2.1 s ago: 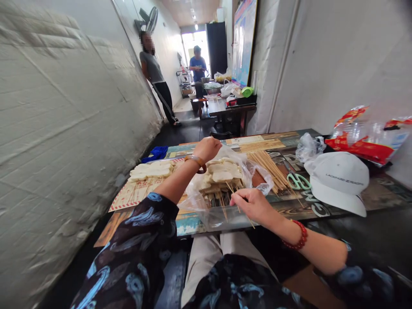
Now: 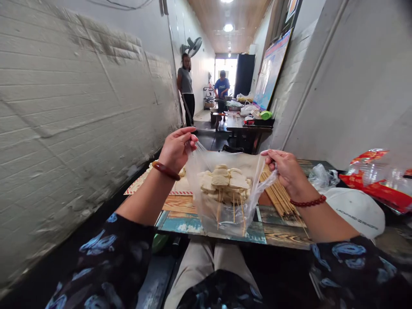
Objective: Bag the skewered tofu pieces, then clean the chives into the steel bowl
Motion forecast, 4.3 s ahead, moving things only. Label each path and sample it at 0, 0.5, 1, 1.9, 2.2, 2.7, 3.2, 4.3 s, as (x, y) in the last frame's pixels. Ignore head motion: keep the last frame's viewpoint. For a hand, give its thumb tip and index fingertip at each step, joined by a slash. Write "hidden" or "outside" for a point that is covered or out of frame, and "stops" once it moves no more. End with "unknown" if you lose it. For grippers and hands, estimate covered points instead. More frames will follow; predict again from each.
clear plastic bag of tofu skewers: (225, 191) (234, 188) (238, 197) (234, 199) (235, 199) (239, 209) (239, 215) (232, 200)
left hand: (193, 135)/(194, 131) (205, 125)/(209, 121) unknown
right hand: (265, 150)/(261, 156) (275, 149)/(271, 152) (290, 186)/(288, 172) (250, 244)/(241, 232) (259, 263)/(261, 271) (226, 198)/(219, 190) (224, 189)/(222, 179) (170, 191)/(171, 190)

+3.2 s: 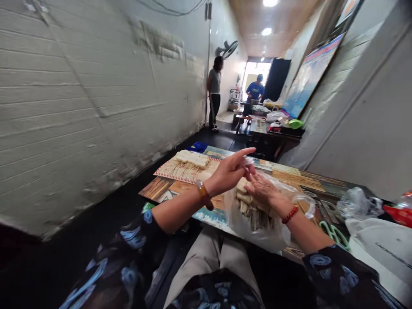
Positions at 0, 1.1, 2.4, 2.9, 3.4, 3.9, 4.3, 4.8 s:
clear plastic bag of tofu skewers: (259, 215) (252, 199) (252, 199) (252, 199) (252, 199) (252, 199) (253, 199) (252, 193)
bunch of tofu skewers: (196, 159) (186, 160) (192, 157) (186, 159) (184, 150) (259, 154) (260, 189) (248, 179)
left hand: (246, 171)/(256, 152) (183, 177)/(183, 177) (186, 179)/(188, 183) (192, 181)/(193, 184) (191, 180)/(192, 178) (218, 167)/(220, 156) (237, 153)/(236, 162) (244, 144)/(250, 146)
right hand: (244, 187)/(243, 177) (193, 178)/(193, 177) (195, 170)/(193, 174) (195, 177)/(192, 181) (183, 178)/(181, 186) (273, 217)/(265, 220) (281, 237)/(279, 245) (256, 206)/(256, 212)

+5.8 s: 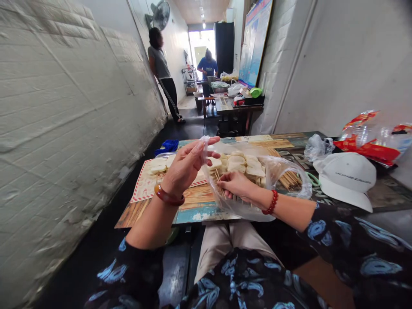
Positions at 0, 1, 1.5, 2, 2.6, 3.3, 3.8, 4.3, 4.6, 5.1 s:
clear plastic bag of tofu skewers: (238, 179) (237, 181) (237, 181) (237, 181) (237, 181) (237, 181) (236, 180) (233, 180) (229, 180) (234, 178)
bunch of tofu skewers: (156, 167) (156, 167) (157, 170) (140, 164) (170, 154) (274, 134) (245, 168) (227, 166) (222, 164) (218, 170)
left hand: (207, 143)/(218, 143) (153, 182)/(154, 183) (163, 189)/(162, 188) (156, 179)/(156, 180) (166, 197)/(166, 197) (245, 198)/(244, 178) (214, 148)/(213, 153) (208, 133)/(211, 126) (210, 131)/(212, 129) (210, 131)/(214, 126)

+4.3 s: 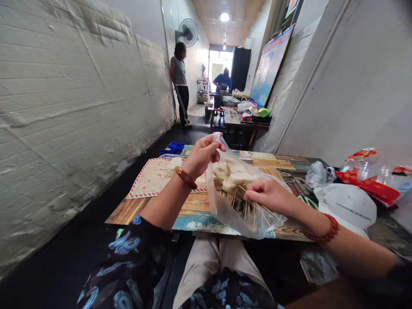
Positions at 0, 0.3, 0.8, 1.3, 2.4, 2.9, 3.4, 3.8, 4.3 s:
clear plastic bag of tofu skewers: (238, 192) (235, 192) (240, 191) (238, 186) (240, 183) (245, 182) (242, 181) (244, 183) (241, 188)
bunch of tofu skewers: (234, 178) (229, 175) (224, 180) (225, 174) (226, 171) (230, 167) (228, 167) (226, 171) hidden
left hand: (223, 144)/(226, 138) (225, 143)/(227, 140) (226, 142)/(229, 138) (228, 142)/(230, 139) (227, 145)/(231, 136) (230, 150)/(233, 131) (226, 153)/(232, 133) (226, 155)/(232, 134) (226, 153)/(229, 131)
right hand: (246, 197)/(249, 206) (245, 188)/(245, 194) (222, 190)/(223, 194) (214, 190)/(215, 194) (219, 185)/(222, 188) (223, 177)/(227, 181) (219, 180)/(222, 184) (216, 180)/(219, 184) (233, 173)/(226, 169)

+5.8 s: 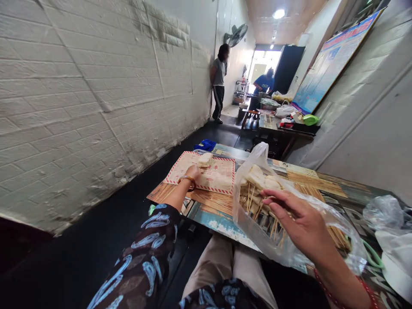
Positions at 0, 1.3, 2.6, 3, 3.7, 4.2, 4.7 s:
clear plastic bag of tofu skewers: (267, 206) (279, 205) (281, 193) (280, 195) (284, 196) (286, 198) (291, 210)
bunch of tofu skewers: (205, 160) (286, 184) (298, 192) (287, 187) (280, 179) (291, 180) hidden
left hand: (203, 171)/(202, 172) (249, 211)/(250, 201) (283, 213)/(282, 203) (283, 200)/(276, 202) (268, 200)/(268, 189) (260, 167)/(252, 146) (266, 189)/(273, 166)
right hand: (271, 205)/(263, 194) (299, 195)/(298, 185) (309, 174)/(304, 178) (311, 176)/(305, 181) (308, 174)/(299, 177) (371, 228)/(350, 210) (379, 251)/(351, 249)

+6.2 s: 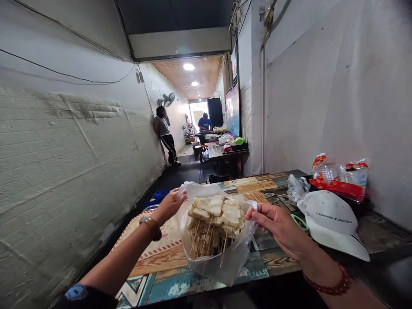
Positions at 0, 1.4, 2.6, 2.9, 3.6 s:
clear plastic bag of tofu skewers: (215, 230) (231, 253) (244, 249) (243, 253) (251, 251)
left hand: (191, 195)/(192, 193) (231, 184)/(229, 192) (244, 194)/(255, 194) (245, 198)/(256, 200) (247, 217)/(243, 208)
right hand: (250, 213)/(246, 219) (227, 199)/(225, 214) (243, 208)/(243, 213) unknown

